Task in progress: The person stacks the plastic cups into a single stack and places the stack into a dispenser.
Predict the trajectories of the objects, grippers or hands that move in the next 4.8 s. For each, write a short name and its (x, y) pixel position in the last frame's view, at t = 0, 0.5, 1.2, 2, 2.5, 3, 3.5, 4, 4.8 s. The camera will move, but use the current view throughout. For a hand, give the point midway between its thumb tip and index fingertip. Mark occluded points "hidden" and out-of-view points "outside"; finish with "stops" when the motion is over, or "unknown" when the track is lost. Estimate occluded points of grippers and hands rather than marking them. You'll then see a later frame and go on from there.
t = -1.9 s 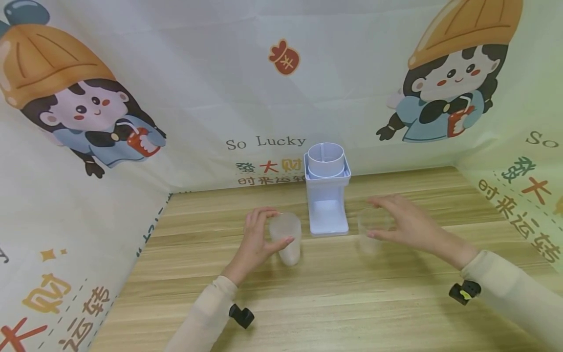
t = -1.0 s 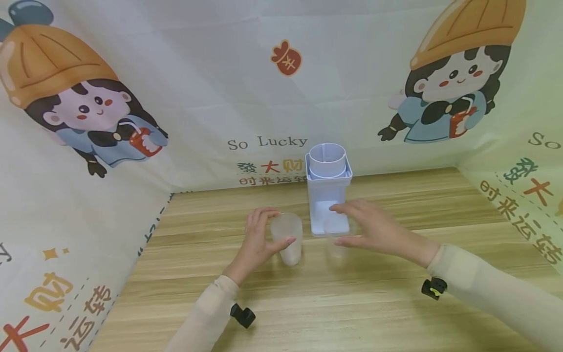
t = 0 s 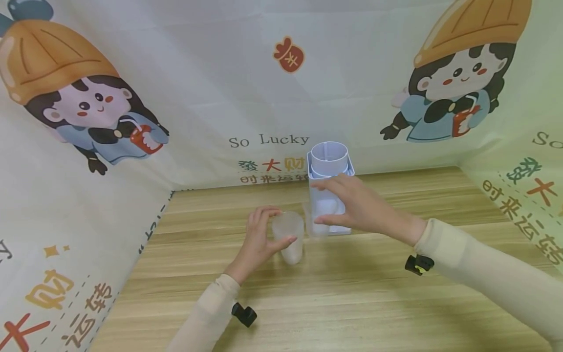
clear plastic cup: (319, 212) (308, 202) (293, 200) (289, 216) (288, 223) (288, 227) hidden hidden hidden
right hand: (305, 201) (297, 191) (280, 190) (274, 203) (275, 209) (274, 214) (274, 217) unknown

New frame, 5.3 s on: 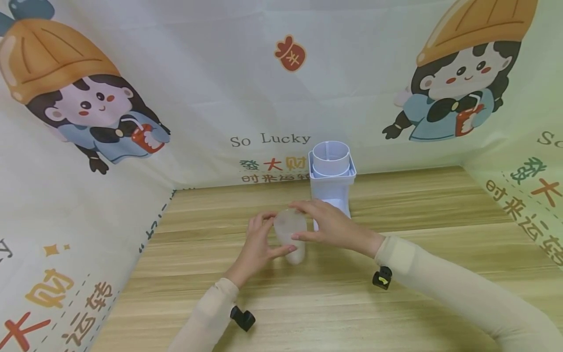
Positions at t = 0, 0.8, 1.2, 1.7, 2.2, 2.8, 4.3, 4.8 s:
stack of translucent plastic cups: (292, 236) (306, 226) (318, 215) (326, 191) (328, 158) (327, 131) (329, 140) (329, 148)
left hand: (283, 229) (295, 221) (307, 211) (315, 190) (317, 155) (315, 129) (317, 134) (317, 143)
right hand: (284, 217) (300, 209) (313, 197) (320, 173) (323, 132) (325, 102) (325, 113) (326, 123)

